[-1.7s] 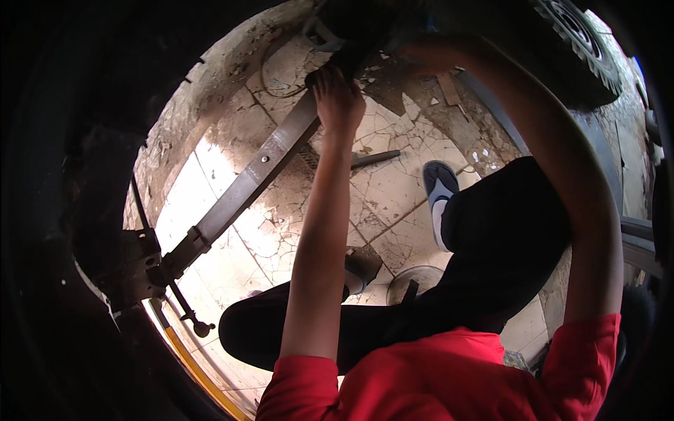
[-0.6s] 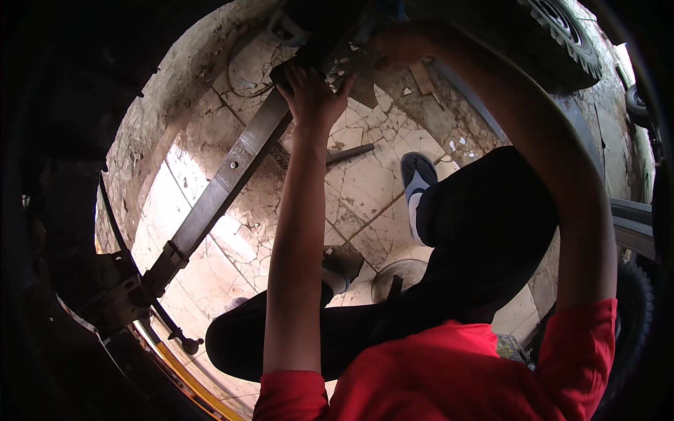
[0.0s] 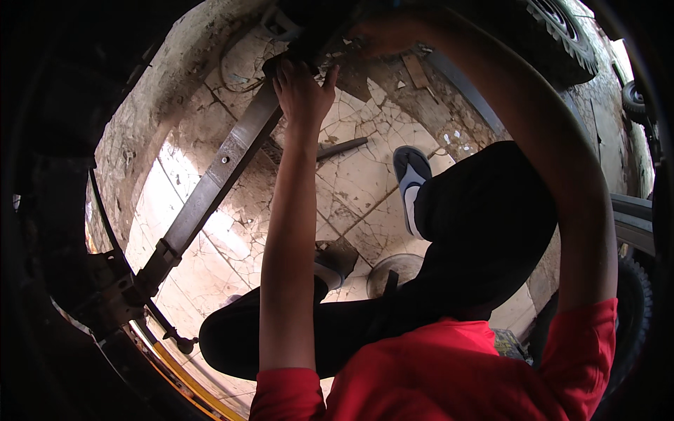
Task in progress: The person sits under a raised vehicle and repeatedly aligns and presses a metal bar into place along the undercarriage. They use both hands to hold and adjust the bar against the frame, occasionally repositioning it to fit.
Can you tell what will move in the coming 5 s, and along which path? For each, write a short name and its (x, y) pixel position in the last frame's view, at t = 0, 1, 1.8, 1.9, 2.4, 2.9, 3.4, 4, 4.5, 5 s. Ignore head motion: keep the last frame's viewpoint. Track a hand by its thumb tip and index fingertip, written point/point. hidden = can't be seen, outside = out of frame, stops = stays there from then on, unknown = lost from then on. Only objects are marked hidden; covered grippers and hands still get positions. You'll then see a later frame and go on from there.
left hand: (338, 71)/(300, 61) (314, 64)/(293, 56) (333, 71)/(296, 57) (332, 71)/(295, 57) (328, 71)/(291, 55) (338, 74)/(296, 55) (335, 77)/(300, 59) (334, 71)/(294, 56) (336, 68)/(293, 55) (334, 68)/(286, 51)
right hand: (365, 53)/(360, 46) (377, 50)/(376, 43) (391, 59)/(379, 38) (389, 58)/(375, 36) (392, 56)/(372, 34) (389, 60)/(365, 38) (382, 62)/(366, 38) (382, 63)/(366, 42) (378, 64)/(361, 46) (374, 70)/(361, 52)

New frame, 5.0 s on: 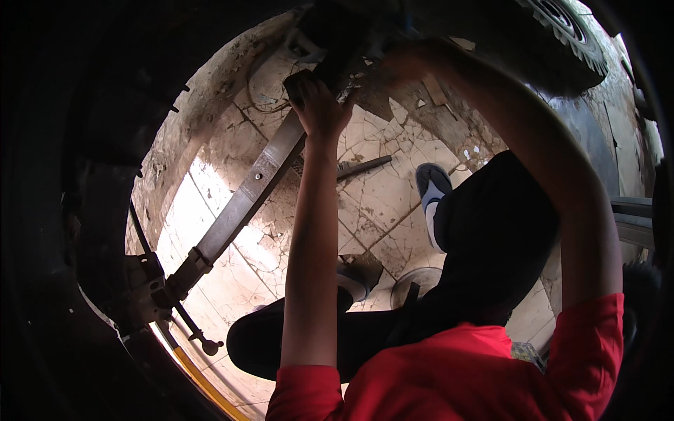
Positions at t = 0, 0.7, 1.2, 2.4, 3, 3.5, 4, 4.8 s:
dark piece of sandpaper: (299, 83) (337, 92) (366, 100) (321, 56) (325, 76) (324, 80) (328, 81) (329, 75)
left hand: (357, 90)/(312, 73) (348, 186)/(356, 183) (374, 122)/(377, 104) (246, 176)/(236, 165) (241, 179)/(239, 175) (245, 174)/(241, 177) (267, 169)/(249, 145) (289, 183)/(261, 142)
right hand: (394, 91)/(382, 73) (407, 84)/(392, 62) (401, 84)/(385, 67) (336, 65)/(308, 64) (338, 100)/(314, 85) (347, 115)/(310, 89) (347, 107)/(310, 82) (349, 100)/(308, 77)

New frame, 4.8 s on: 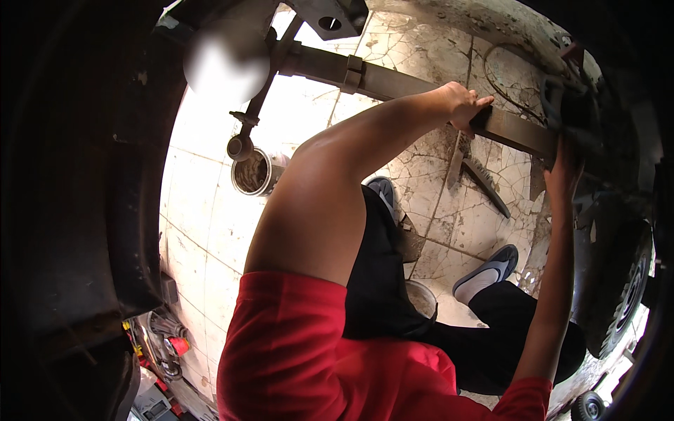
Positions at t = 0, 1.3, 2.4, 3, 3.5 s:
dark piece of sandpaper: (566, 147) (558, 138) (555, 139) (560, 139) (560, 143)
left hand: (471, 142)/(492, 98) (467, 112)/(475, 107) (476, 118)/(489, 104) (453, 130)/(490, 99) (453, 133)/(489, 98)
right hand: (548, 167)/(562, 131) (537, 161)/(558, 130) (530, 158)/(552, 130) (530, 170)/(556, 132) (533, 172)/(555, 136)

